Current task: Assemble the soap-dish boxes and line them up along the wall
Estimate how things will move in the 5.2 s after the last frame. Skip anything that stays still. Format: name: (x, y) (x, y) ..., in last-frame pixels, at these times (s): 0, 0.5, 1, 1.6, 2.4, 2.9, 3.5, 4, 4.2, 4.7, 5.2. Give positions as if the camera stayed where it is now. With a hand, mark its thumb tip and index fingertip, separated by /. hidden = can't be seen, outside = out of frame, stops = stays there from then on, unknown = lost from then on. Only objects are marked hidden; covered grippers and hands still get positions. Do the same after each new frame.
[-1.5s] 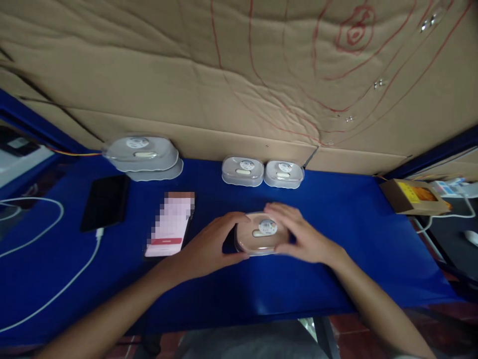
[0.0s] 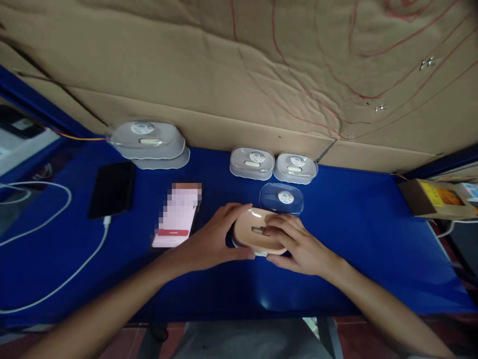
peach slotted soap-dish tray: (259, 230) (268, 221) (255, 249) (259, 230) (244, 213) (256, 220) (257, 222) (258, 222) (258, 221) (316, 206) (338, 178)
gray slotted soap-dish tray: (252, 164) (252, 164) (252, 164) (252, 164) (252, 164) (252, 164) (252, 164) (252, 164) (252, 164) (252, 164) (248, 181)
clear lid with round sticker: (282, 197) (282, 197) (282, 197) (282, 197) (284, 194) (261, 217) (261, 220) (260, 220) (263, 220) (319, 203) (341, 175)
clear lid with round sticker: (252, 161) (252, 161) (252, 161) (252, 161) (252, 161) (252, 161) (252, 161) (252, 161) (252, 161) (252, 161) (250, 177)
cream soap-dish base: (261, 252) (242, 268) (235, 195) (241, 239) (243, 233) hidden hidden hidden hidden hidden hidden
left hand: (255, 248)/(254, 207) (227, 271)/(238, 245) (227, 202)/(229, 188) (248, 229)/(259, 212) (230, 201)/(241, 198) (238, 207)/(257, 204) (238, 208)/(257, 205) (239, 211)/(257, 205) (245, 217)/(253, 206) (247, 206)/(250, 180) (237, 202)/(240, 185)
right hand: (267, 259)/(261, 234) (276, 247)/(271, 226) (271, 265)/(260, 248) (273, 248)/(262, 231) (291, 211)/(289, 190) (274, 241)/(271, 213) (274, 241)/(270, 219) (273, 241)/(271, 217) (276, 242)/(271, 215) (320, 221)/(316, 200) (347, 188)/(345, 174)

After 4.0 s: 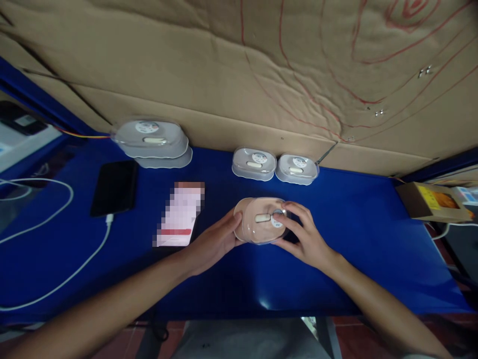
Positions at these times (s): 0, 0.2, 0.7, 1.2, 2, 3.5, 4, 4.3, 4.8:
peach slotted soap-dish tray: (260, 221) (260, 221) (316, 207) (338, 180) (301, 173) stops
gray slotted soap-dish tray: (254, 165) (254, 165) (254, 165) (251, 182) (271, 227) (270, 242) (265, 239) (271, 243) (289, 227)
clear lid with round sticker: (264, 219) (265, 219) (319, 203) (340, 177) (302, 168) stops
clear lid with round sticker: (255, 161) (255, 161) (255, 161) (253, 177) (273, 223) (288, 203) (296, 219) stops
left hand: (243, 210)/(260, 204) (248, 216)/(255, 206) (250, 206)/(253, 180) (239, 201)/(243, 185) (250, 244)/(262, 217) (247, 259)/(262, 237) (246, 258)/(259, 227) (249, 259)/(264, 218) (249, 261)/(261, 211)
right hand: (275, 241)/(274, 217) (277, 242)/(274, 215) (321, 222)/(317, 201) (346, 190)/(345, 176) (288, 239)/(285, 206) (289, 211)/(289, 198) (269, 270)/(263, 247) (278, 265)/(270, 248) (296, 246)/(291, 236)

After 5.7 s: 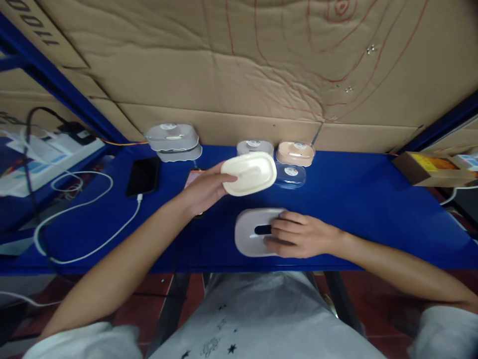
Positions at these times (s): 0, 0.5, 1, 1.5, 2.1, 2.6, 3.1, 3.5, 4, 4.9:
gray slotted soap-dish tray: (261, 231) (268, 202) (252, 184) (262, 198) (261, 201) (260, 203) (260, 207) (261, 205) (262, 205) (341, 168)
clear lid with round sticker: (289, 176) (289, 176) (287, 176) (265, 190) (264, 198) (262, 201) (263, 206) (263, 203) (263, 201) (343, 164)
cream soap-dish base: (249, 174) (252, 188) (251, 200) hidden hidden hidden hidden hidden hidden hidden
left hand: (243, 180)/(245, 163) (260, 198)/(268, 183) (240, 175)/(247, 172) (247, 179)/(258, 183) (254, 178)/(262, 183) (257, 183)/(262, 186) (260, 185)/(262, 187) (260, 184)/(263, 187) (257, 183)/(263, 187) (254, 162)/(253, 145)
right hand: (277, 245)/(267, 241) (281, 212)/(269, 212) (288, 190)/(287, 170) (289, 199)/(278, 185) (285, 216)/(269, 208) (279, 228)/(267, 214) (279, 231)/(267, 219) (280, 228)/(268, 214) (277, 226)/(267, 205) (352, 179)/(343, 170)

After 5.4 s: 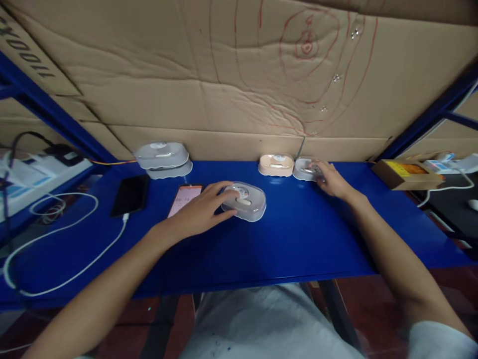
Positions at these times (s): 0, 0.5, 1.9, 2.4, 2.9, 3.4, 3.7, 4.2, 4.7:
gray slotted soap-dish tray: (306, 174) (275, 169) stops
gray slotted soap-dish tray: (244, 201) (249, 209) (250, 221) (252, 218) (261, 206) (267, 210) (273, 212) (267, 223) (243, 236)
clear lid with round sticker: (306, 170) (276, 165) stops
clear lid with round sticker: (244, 197) (246, 204) (263, 188) stops
cream soap-dish base: hidden hidden hidden (254, 237) (256, 224) (234, 234) (231, 226) (231, 192) (231, 184)
left hand: (237, 211)/(240, 198) (243, 225)/(246, 194) (247, 243)/(252, 192) (247, 243)/(251, 191) (246, 239)/(247, 188) (219, 251)/(234, 218) (215, 242)/(233, 207) (224, 187)/(227, 181) (215, 174)/(228, 175)

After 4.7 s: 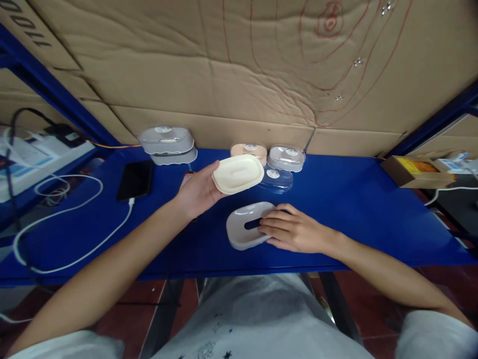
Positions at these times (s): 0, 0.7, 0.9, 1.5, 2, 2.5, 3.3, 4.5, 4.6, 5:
gray slotted soap-dish tray: (251, 225) (260, 196) (257, 195) (256, 193) (257, 193) (258, 192) (245, 185) (254, 199) stops
clear lid with round sticker: (276, 179) (276, 179) (276, 179) (276, 179) (276, 179) (276, 179) (276, 179) (256, 196) stops
cream soap-dish base: (238, 174) (238, 208) hidden hidden hidden hidden hidden hidden hidden hidden
left hand: (222, 162)/(235, 164) (245, 180)/(259, 185) (245, 183)/(255, 185) (242, 181)/(250, 182) (241, 179)/(248, 180) (240, 174)/(251, 180) (226, 167)/(231, 172) (240, 176)/(252, 186) (242, 176)/(254, 187) (247, 184)/(253, 188)
right hand: (268, 241)/(258, 232) (274, 214)/(261, 204) (273, 215)/(262, 205) (273, 212)/(260, 202) (274, 213)/(264, 200) (273, 215)/(266, 201) (273, 212)/(268, 188) (271, 222)/(263, 194) (271, 222)/(263, 195) (269, 228)/(263, 191)

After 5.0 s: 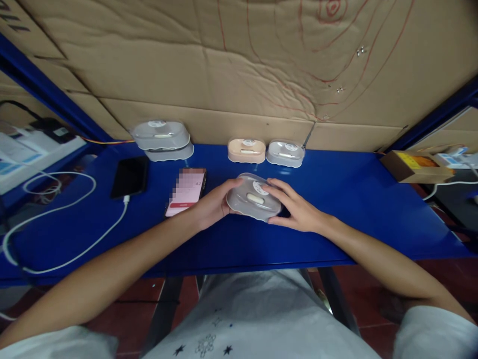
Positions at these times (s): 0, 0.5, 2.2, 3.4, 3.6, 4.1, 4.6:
peach slotted soap-dish tray: (246, 151) (246, 151) (246, 152) (262, 201) (262, 208) (268, 214) (265, 210)
gray slotted soap-dish tray: (254, 198) (254, 197) hidden (280, 152) stops
clear lid with round sticker: (247, 148) (247, 148) (246, 148) (263, 197) (263, 201) (279, 178) (280, 177)
clear lid with round sticker: (255, 193) (255, 191) hidden (280, 149) stops
left hand: (246, 180)/(252, 184) (242, 176)/(252, 178) (242, 170)/(244, 157) (253, 217)/(257, 197) (258, 226)/(261, 190) (261, 236)/(260, 179) (263, 231)/(261, 180)

